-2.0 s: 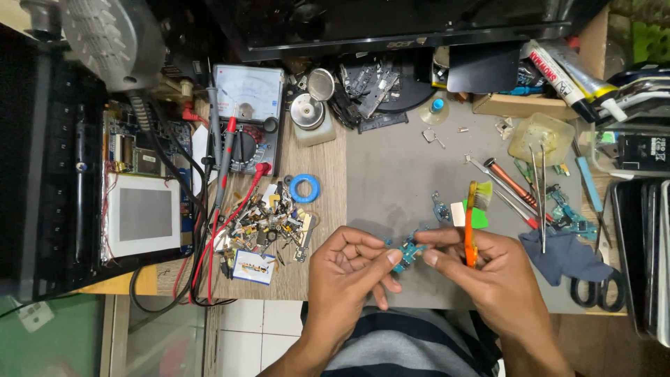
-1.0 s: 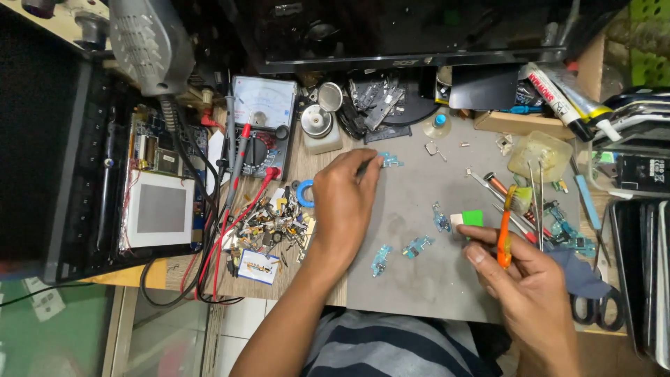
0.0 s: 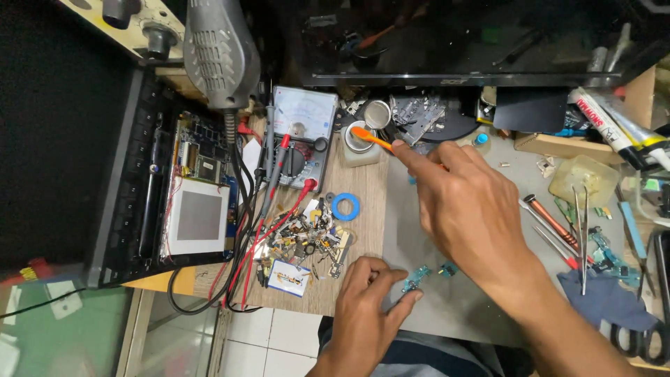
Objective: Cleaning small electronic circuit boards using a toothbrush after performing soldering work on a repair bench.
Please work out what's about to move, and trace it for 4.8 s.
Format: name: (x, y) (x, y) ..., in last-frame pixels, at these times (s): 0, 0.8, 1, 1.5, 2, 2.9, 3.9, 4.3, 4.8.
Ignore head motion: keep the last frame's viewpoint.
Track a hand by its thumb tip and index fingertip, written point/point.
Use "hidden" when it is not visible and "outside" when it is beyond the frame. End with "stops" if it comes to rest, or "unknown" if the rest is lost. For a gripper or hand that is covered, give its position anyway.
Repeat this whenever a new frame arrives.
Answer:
orange toothbrush: (394, 150) (490, 222) (500, 255) (481, 261) (460, 266) (463, 262) (465, 271) (466, 275) (472, 268)
small blue circuit board: (416, 280) (418, 255) (411, 251) (411, 251) (415, 254) (413, 257) (417, 258) stops
left hand: (418, 291)/(406, 273) (414, 266)/(411, 246) (425, 274)/(408, 243) (411, 268)/(413, 232) (417, 270)/(413, 232) (413, 272)/(403, 251) (413, 274)/(405, 256) stops
right hand: (432, 176)/(399, 143) (514, 248)/(500, 223) (528, 285)/(515, 250) (503, 290)/(491, 252) (489, 291)/(464, 258) (489, 284)/(466, 253) (492, 300)/(470, 268) (495, 307)/(472, 272) (496, 297)/(478, 262)

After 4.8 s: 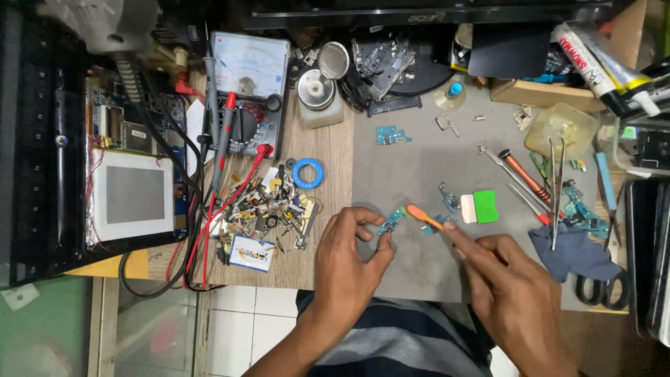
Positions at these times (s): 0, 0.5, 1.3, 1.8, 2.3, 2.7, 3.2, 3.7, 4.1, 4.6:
orange toothbrush: (446, 229) (441, 230) (429, 245) (442, 236) (447, 231) (440, 231) (440, 228) (422, 244) (435, 233) (427, 250)
right hand: (470, 257)/(452, 223) (465, 259)/(447, 225) (457, 275)/(433, 240) (460, 265)/(447, 233) (466, 261)/(449, 225) (463, 259)/(445, 228) (458, 254)/(447, 225) (448, 276)/(425, 241) (458, 265)/(440, 231) (451, 280)/(430, 247)

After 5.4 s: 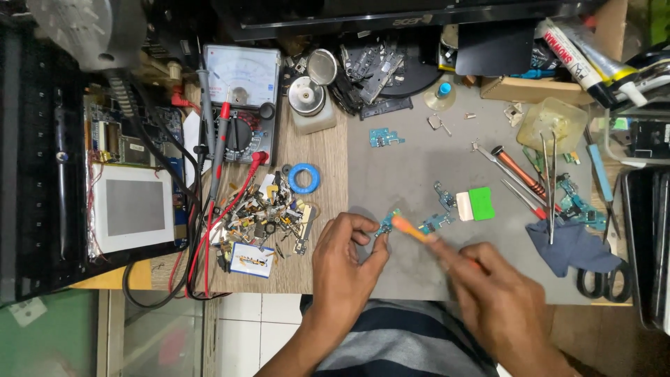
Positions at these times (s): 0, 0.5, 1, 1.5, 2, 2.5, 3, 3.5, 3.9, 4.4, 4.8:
orange toothbrush: (432, 243) (422, 245) (441, 229) (426, 244) (424, 242) (438, 226) (433, 238) (423, 246) (424, 249) (427, 242) (428, 248)
right hand: (454, 270)/(434, 237) (450, 271)/(425, 240) (462, 253)/(448, 224) (451, 274)/(429, 243) (452, 268)/(427, 238) (458, 250)/(443, 222) (452, 264)/(436, 234) (446, 273)/(427, 242) (449, 282)/(428, 243) (451, 268)/(430, 236) (453, 275)/(432, 240)

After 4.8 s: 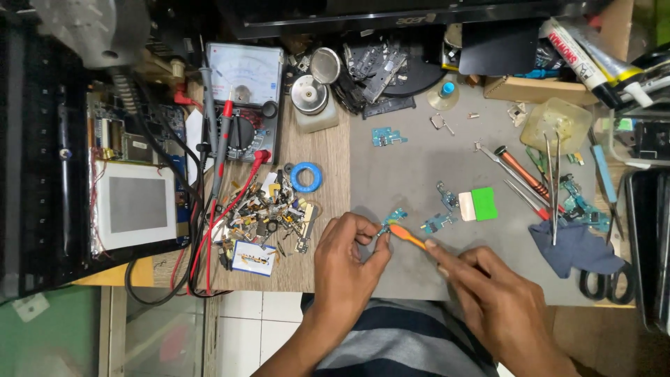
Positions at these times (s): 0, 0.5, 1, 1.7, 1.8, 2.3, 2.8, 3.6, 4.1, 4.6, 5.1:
orange toothbrush: (429, 248) (419, 237) (430, 250) (438, 245) (429, 232) (434, 237) (432, 224) (442, 227) (426, 243) (431, 239) (435, 235)
right hand: (454, 276)/(434, 240) (442, 262)/(421, 232) (456, 279)/(435, 241) (462, 273)/(443, 239) (452, 263)/(434, 225) (456, 269)/(440, 231) (450, 250)/(436, 219) (461, 254)/(449, 222) (451, 270)/(429, 240) (453, 265)/(436, 236) (453, 261)/(439, 231)

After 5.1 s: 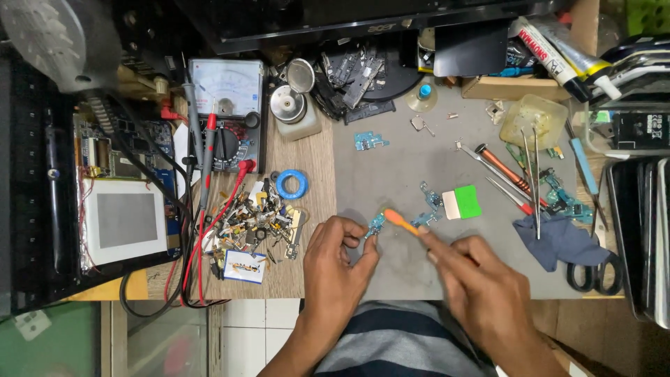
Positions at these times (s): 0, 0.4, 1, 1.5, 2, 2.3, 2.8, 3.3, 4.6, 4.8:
orange toothbrush: (422, 235) (424, 233) (431, 230) (461, 231) (469, 231) (471, 233) (470, 237) (467, 234) (496, 223) (494, 222)
small blue circuit board: (376, 224) (376, 224) (378, 221) (381, 224) (411, 263) (413, 268) (411, 263) (411, 260) (376, 156) (368, 153)
left hand: (371, 241)/(362, 241) (372, 241)/(361, 239) (371, 241)/(362, 237) (375, 242)/(368, 242) (400, 280)/(389, 275) (402, 286)/(390, 279) (396, 276)/(379, 267) (392, 269)/(374, 261) (367, 164)/(358, 159) (359, 164)/(350, 161)
right hand: (441, 259)/(424, 230) (439, 261)/(423, 233) (449, 258)/(435, 226) (434, 255)/(442, 220) (435, 270)/(427, 241) (436, 273)/(428, 247) (434, 274)/(428, 252) (432, 272)/(426, 249) (456, 259)/(451, 226) (455, 258)/(450, 225)

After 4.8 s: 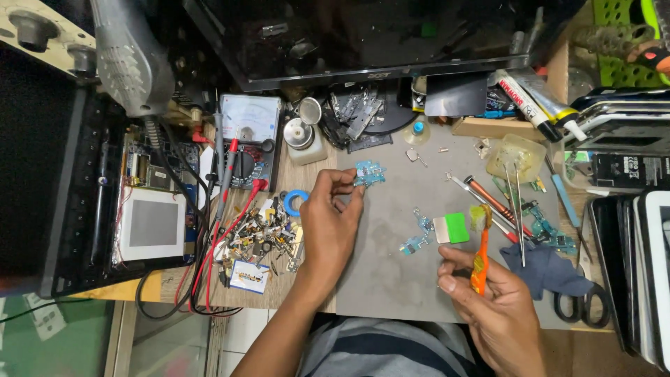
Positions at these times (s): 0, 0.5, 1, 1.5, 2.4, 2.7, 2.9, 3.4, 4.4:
orange toothbrush: (483, 249) (504, 228) (378, 180) (333, 144) (422, 221) (421, 271) (420, 269) (416, 272) (413, 275)
small blue circuit board: (415, 245) (415, 245) (397, 248) (383, 254) (384, 250) (382, 249) (380, 251) (383, 251) (386, 248)
left hand: (360, 188)/(352, 185) (417, 263)/(397, 235) (393, 256)/(389, 244) (382, 264)/(378, 255) (379, 259)/(375, 246) (378, 258)/(375, 247) (379, 260)/(375, 249) (377, 261)/(375, 252) (377, 261)/(375, 255)
right hand: (446, 281)/(443, 250) (502, 261)/(501, 226) (393, 205)/(379, 169) (356, 170)/(331, 140) (436, 246)/(426, 210) (440, 295)/(425, 266) (441, 294)/(423, 264) (437, 300)/(419, 267) (436, 301)/(416, 267)

